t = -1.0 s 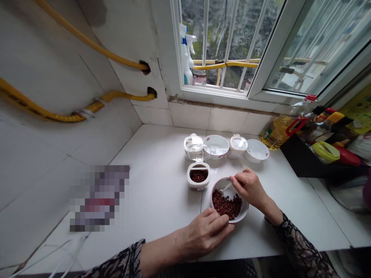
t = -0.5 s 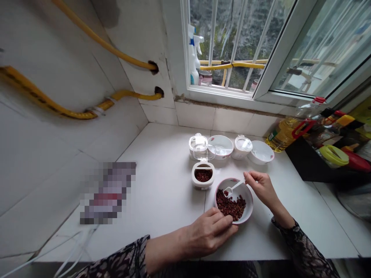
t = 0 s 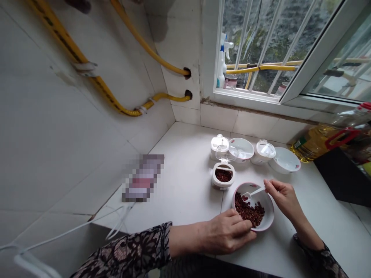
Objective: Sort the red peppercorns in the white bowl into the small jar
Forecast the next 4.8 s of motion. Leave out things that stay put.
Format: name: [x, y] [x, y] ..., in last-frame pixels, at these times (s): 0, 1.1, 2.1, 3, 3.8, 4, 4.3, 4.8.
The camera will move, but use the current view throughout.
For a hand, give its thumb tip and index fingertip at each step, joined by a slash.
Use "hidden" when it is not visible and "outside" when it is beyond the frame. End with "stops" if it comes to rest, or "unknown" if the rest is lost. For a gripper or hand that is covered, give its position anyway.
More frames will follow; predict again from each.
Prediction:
small white plastic spoon: [253, 193] [235, 176] [261, 200] [236, 173] [255, 195] [255, 193] [255, 194] [247, 178]
right hand: [263, 181]/[269, 196] [246, 172]/[248, 182] [269, 183]/[279, 199] [250, 171]/[250, 179] [256, 182]/[269, 195] [261, 179]/[274, 192] [261, 178]/[269, 192] [261, 167]/[263, 182]

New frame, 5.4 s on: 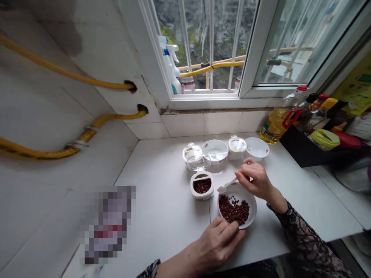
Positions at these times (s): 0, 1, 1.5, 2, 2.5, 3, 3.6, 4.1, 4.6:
small white plastic spoon: [227, 185] [237, 193] [234, 187] [210, 180] [234, 184] [232, 186] [228, 184] [211, 182] [234, 184]
right hand: [235, 173]/[241, 184] [235, 176]/[245, 184] [234, 170]/[243, 179] [220, 171]/[225, 181] [236, 171]/[245, 181] [234, 171]/[246, 181] [232, 167]/[239, 178] [221, 183]/[221, 186] [234, 172]/[243, 182]

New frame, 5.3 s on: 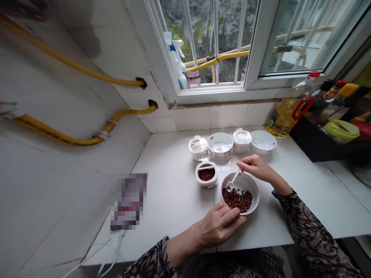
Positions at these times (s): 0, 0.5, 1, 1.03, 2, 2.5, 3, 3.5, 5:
small white plastic spoon: [234, 180] [229, 177] [216, 166] [215, 168] [234, 178] [233, 180] [232, 179] [220, 168] [233, 180]
right hand: [236, 163]/[244, 174] [232, 161]/[242, 172] [229, 159]/[230, 169] [227, 162]/[228, 171] [234, 167]/[242, 176] [234, 166]/[243, 177] [236, 162]/[245, 173] [234, 155]/[235, 168] [236, 163]/[244, 174]

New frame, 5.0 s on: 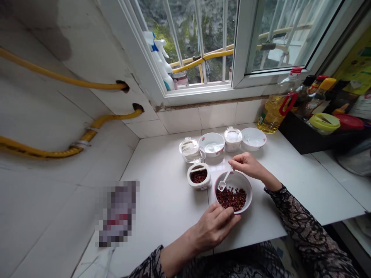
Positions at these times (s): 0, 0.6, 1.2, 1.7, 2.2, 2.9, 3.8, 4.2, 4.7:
small white plastic spoon: [225, 179] [209, 167] [233, 174] [231, 182] [226, 179] [225, 179] [230, 172] [228, 181] [228, 180]
right hand: [227, 162]/[236, 172] [220, 159]/[221, 168] [232, 162]/[242, 171] [230, 165]/[243, 172] [225, 168]/[236, 177] [226, 163]/[237, 171] [231, 159]/[241, 170] [227, 169]/[239, 176] [228, 163]/[237, 173]

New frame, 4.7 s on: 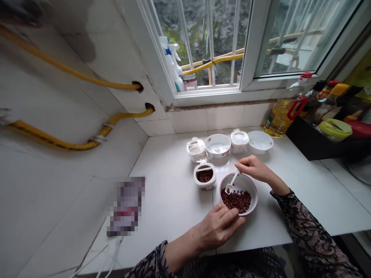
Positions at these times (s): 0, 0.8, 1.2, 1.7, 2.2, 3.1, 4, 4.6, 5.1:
small white plastic spoon: [233, 181] [217, 168] [213, 173] [241, 181] [240, 184] [217, 166] [243, 184] [243, 180] [244, 186]
right hand: [234, 165]/[242, 175] [230, 159]/[232, 168] [225, 171]/[226, 175] [240, 169]/[253, 177] [240, 169]/[252, 176] [230, 155]/[234, 167] [241, 172]/[255, 179] [243, 168]/[257, 174] [239, 173]/[255, 178]

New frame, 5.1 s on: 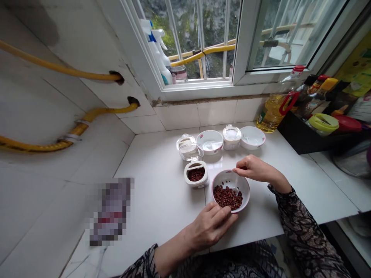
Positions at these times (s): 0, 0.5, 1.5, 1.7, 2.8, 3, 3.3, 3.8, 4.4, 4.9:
small white plastic spoon: [237, 183] [233, 182] [204, 172] [214, 167] [224, 178] [224, 178] [221, 175] [204, 171] [228, 181] [228, 177]
right hand: [232, 170]/[248, 175] [231, 167]/[244, 174] [213, 167]/[216, 172] [226, 159]/[230, 169] [228, 161]/[236, 172] [226, 161]/[235, 171] [224, 158]/[234, 169] [214, 168]/[216, 174] [228, 167]/[240, 176] [231, 162]/[243, 169]

